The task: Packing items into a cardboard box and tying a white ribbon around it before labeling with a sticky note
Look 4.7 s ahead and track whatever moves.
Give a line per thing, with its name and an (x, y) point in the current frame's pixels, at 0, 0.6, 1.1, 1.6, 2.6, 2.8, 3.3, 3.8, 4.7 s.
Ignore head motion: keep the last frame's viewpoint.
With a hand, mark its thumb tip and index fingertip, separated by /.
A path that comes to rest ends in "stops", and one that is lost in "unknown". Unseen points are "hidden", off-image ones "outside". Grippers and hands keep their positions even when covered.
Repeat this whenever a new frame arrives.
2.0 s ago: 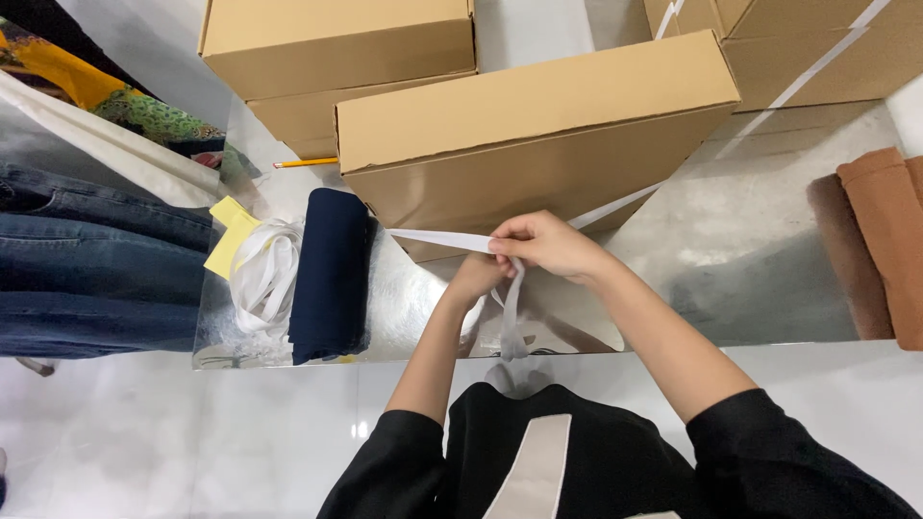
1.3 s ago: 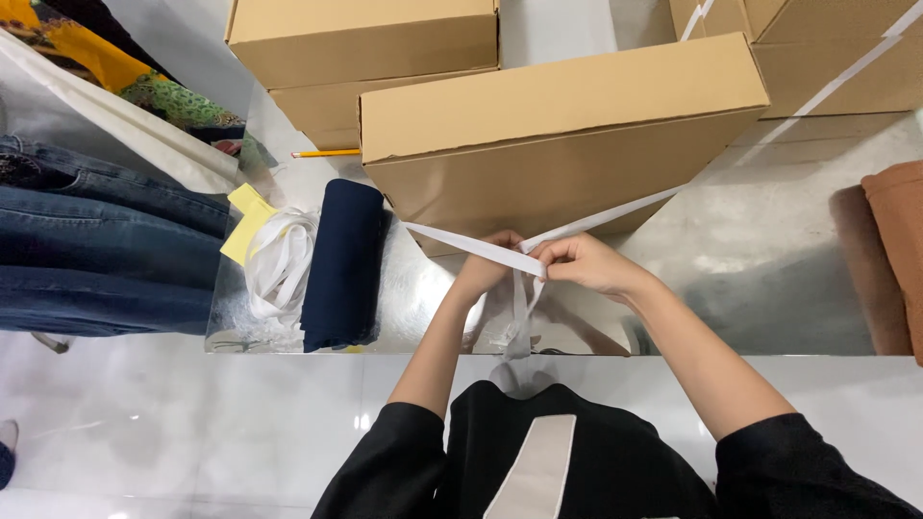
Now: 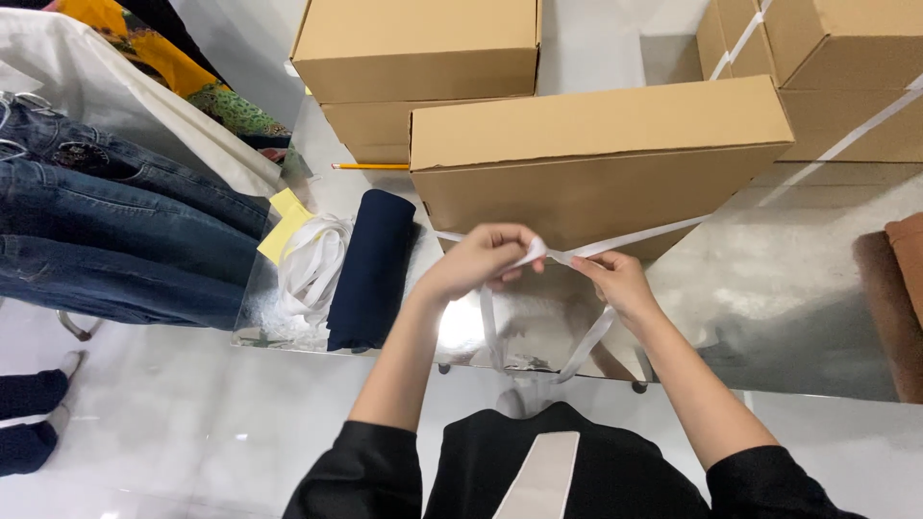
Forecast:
flat cardboard box: (591, 173) (591, 173) (591, 173) (591, 173) (592, 163) (591, 165) (593, 165) (595, 177) (549, 207)
long white ribbon: (551, 255) (568, 232) (561, 249) (580, 250) (569, 224) (566, 224) (567, 224) (568, 235) (469, 256)
left hand: (529, 252)/(546, 259) outside (587, 190)/(540, 205) (611, 171)/(578, 180) (601, 101)/(579, 127) (599, 102)/(585, 120) (589, 95)/(592, 98) (607, 202)/(592, 124) (454, 245)/(499, 117)
right hand: (569, 259)/(573, 264) (581, 260)/(577, 261) (580, 257)/(584, 261) (583, 265)/(581, 265) (559, 246)/(553, 259) (551, 241)/(546, 256) (554, 245)/(546, 257) (549, 255)/(543, 266) (581, 233)/(576, 232)

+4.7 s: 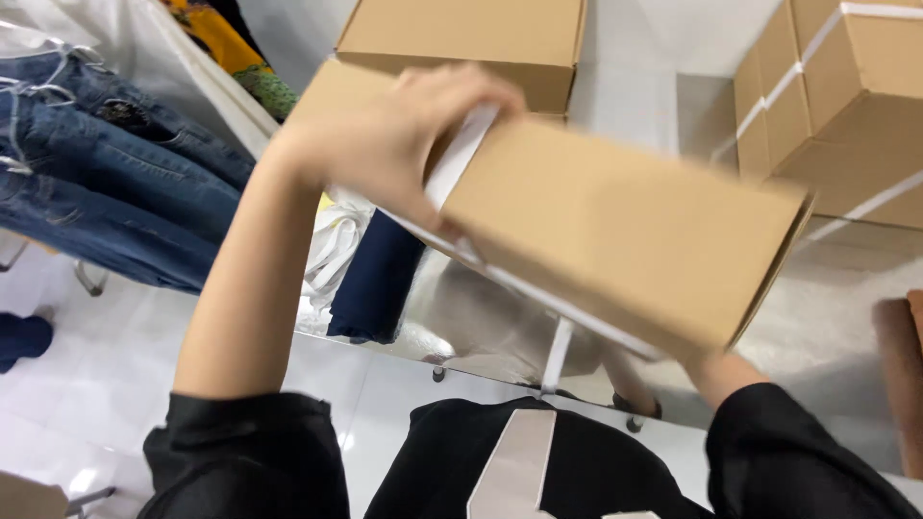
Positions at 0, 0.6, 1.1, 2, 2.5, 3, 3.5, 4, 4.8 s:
flat cardboard box: (555, 216) (542, 313) (564, 284) (574, 261) (574, 261) (574, 261) (574, 261) (574, 261) (579, 270)
long white ribbon: (473, 259) (535, 252) (563, 256) (579, 253) (572, 256) (563, 251) (564, 252) (570, 257) (572, 263)
left hand: (456, 239)/(517, 120) (488, 364)/(532, 277) (530, 343)/(564, 340) (573, 308)/(576, 285) (559, 283)/(562, 267) (553, 271)/(555, 264) (554, 280)/(559, 265) (555, 282)/(561, 268) (560, 295)/(565, 283)
right hand: (590, 257)/(585, 255) (603, 117)/(610, 122) (644, 99)/(645, 94) (592, 392)/(593, 398) (576, 338)/(573, 332) (568, 160)/(563, 160) (600, 152)/(594, 113) (585, 186)/(576, 168) (600, 182)/(588, 175)

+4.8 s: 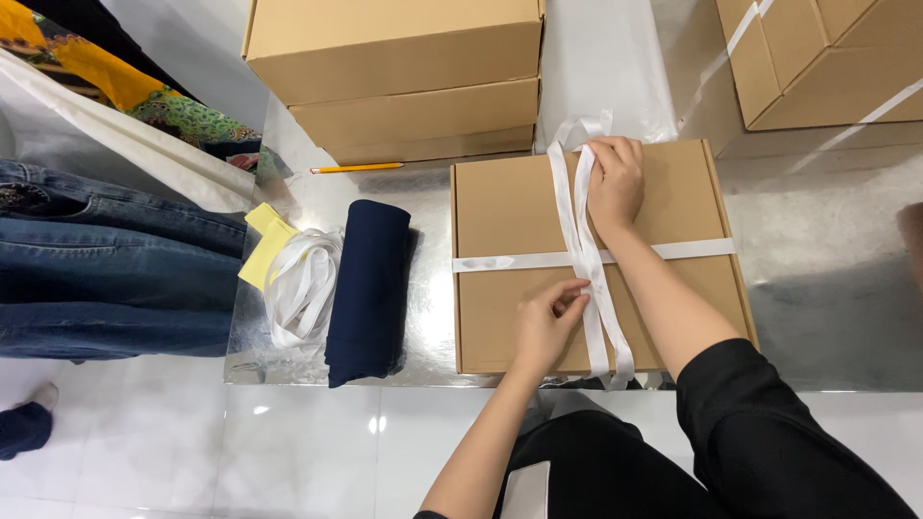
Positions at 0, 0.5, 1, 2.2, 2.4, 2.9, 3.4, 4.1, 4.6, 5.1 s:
flat cardboard box: (594, 259) (604, 278) (599, 286) stops
long white ribbon: (588, 258) (592, 279) (601, 282) (621, 309) (617, 304) (602, 304) (592, 283) (588, 280) (594, 284) (587, 281)
left hand: (583, 299)/(586, 284) (588, 315)/(569, 295) (591, 318)/(579, 298) (595, 324)/(594, 316) (593, 324)/(592, 312) (610, 293)/(593, 264) (610, 242)/(607, 235) (598, 232)/(587, 231) (599, 261)/(587, 260) (593, 225)/(582, 225)
right hand: (600, 155)/(586, 151) (611, 169)/(592, 171) (617, 203)/(600, 194) (669, 478)/(656, 479) (728, 344)/(717, 344) (664, 224)/(650, 220) (621, 174)/(616, 158) (614, 159)/(607, 153) (616, 214)/(628, 180) (610, 297)/(618, 273)

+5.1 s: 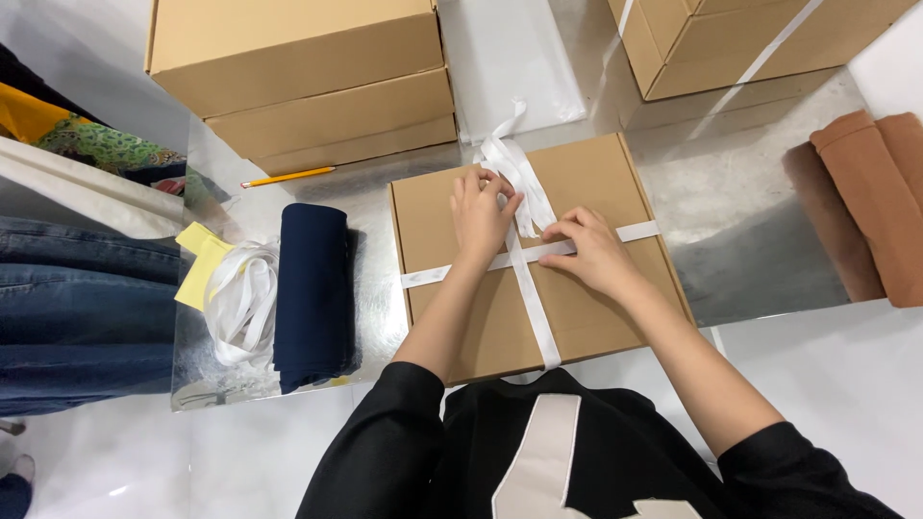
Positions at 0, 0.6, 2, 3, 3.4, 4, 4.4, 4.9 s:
long white ribbon: (519, 251) (527, 253) (557, 296) (571, 298) (579, 313) (571, 309) (577, 319) (552, 276)
left hand: (517, 198)/(507, 200) (528, 236)/(518, 236) (630, 464)/(632, 461) (581, 398)/(588, 387) (559, 426)/(577, 416) (586, 400)/(580, 388) (603, 465)/(597, 456) (517, 349)/(512, 339)
right hand: (541, 262)/(546, 240) (553, 276)/(554, 265) (620, 425)/(580, 430) (633, 403)/(610, 380) (619, 414)/(594, 417) (611, 409)/(599, 387) (562, 370)/(547, 344) (556, 329)/(536, 321)

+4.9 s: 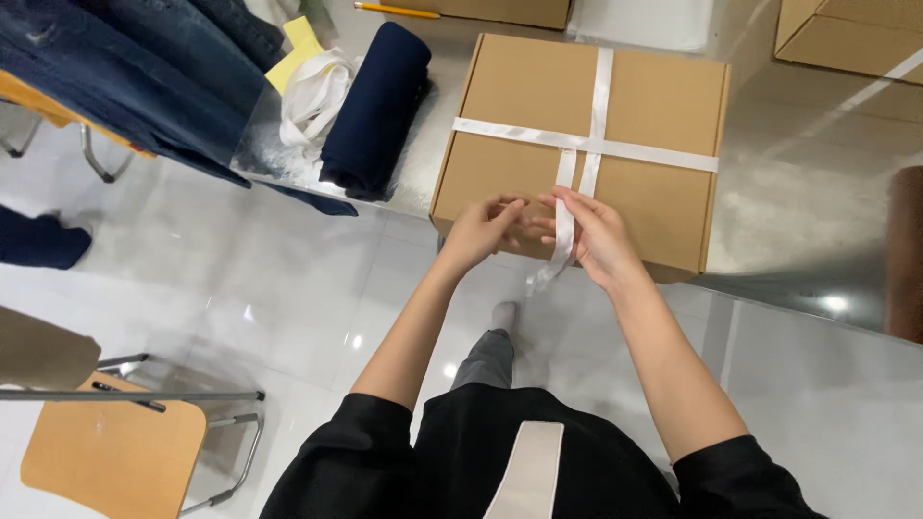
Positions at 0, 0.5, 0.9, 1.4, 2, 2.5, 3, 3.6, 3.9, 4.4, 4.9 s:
left hand: (524, 202)/(523, 202) (559, 173)/(571, 161) (547, 142)/(552, 143) (580, 99)/(567, 95) (601, 41)/(592, 43) (581, 45)/(561, 31) (580, 163)/(567, 157) (596, 138)/(596, 158) (600, 155)/(596, 169) (582, 154)/(575, 170) (556, 143)/(544, 154)
right hand: (565, 195)/(551, 191) (566, 161)/(554, 167) (554, 161)/(543, 164) (569, 134)/(590, 107) (589, 37)/(601, 45) (570, 17)/(571, 16) (582, 40)/(577, 40) (594, 24)/(582, 29) (595, 25)/(584, 36) (596, 28)/(584, 30) (701, 41)/(691, 47)

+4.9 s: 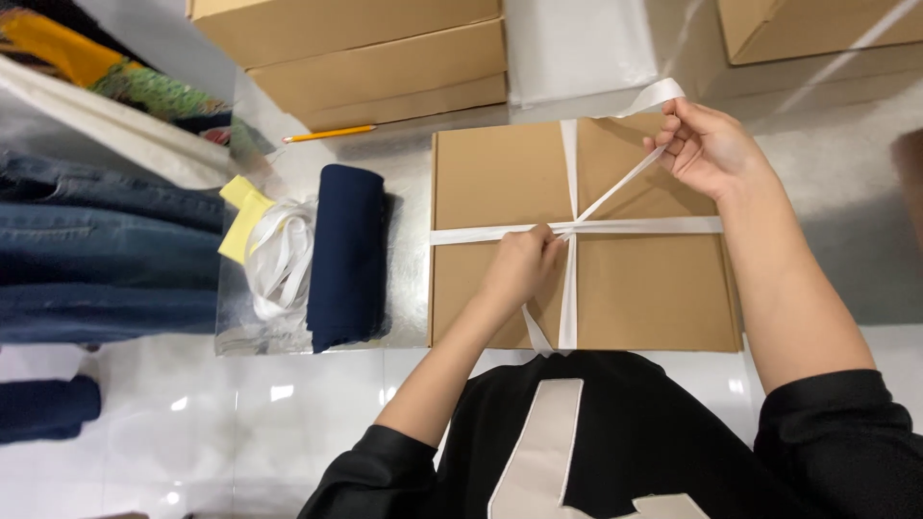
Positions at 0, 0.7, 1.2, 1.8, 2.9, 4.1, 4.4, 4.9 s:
left hand: (555, 241)/(545, 255) (537, 250)/(582, 227) (552, 248)/(579, 239) (556, 250)/(579, 217) (569, 194)/(564, 212) (587, 234)/(601, 213) (597, 226)/(606, 210) (585, 226)/(572, 202)
right hand: (676, 100)/(669, 110) (750, 273)/(732, 250) (640, 248)/(653, 240) (632, 283)/(626, 289) (594, 211)/(590, 226) (586, 226)/(566, 216) (587, 234)/(565, 214) (590, 236)/(608, 213)

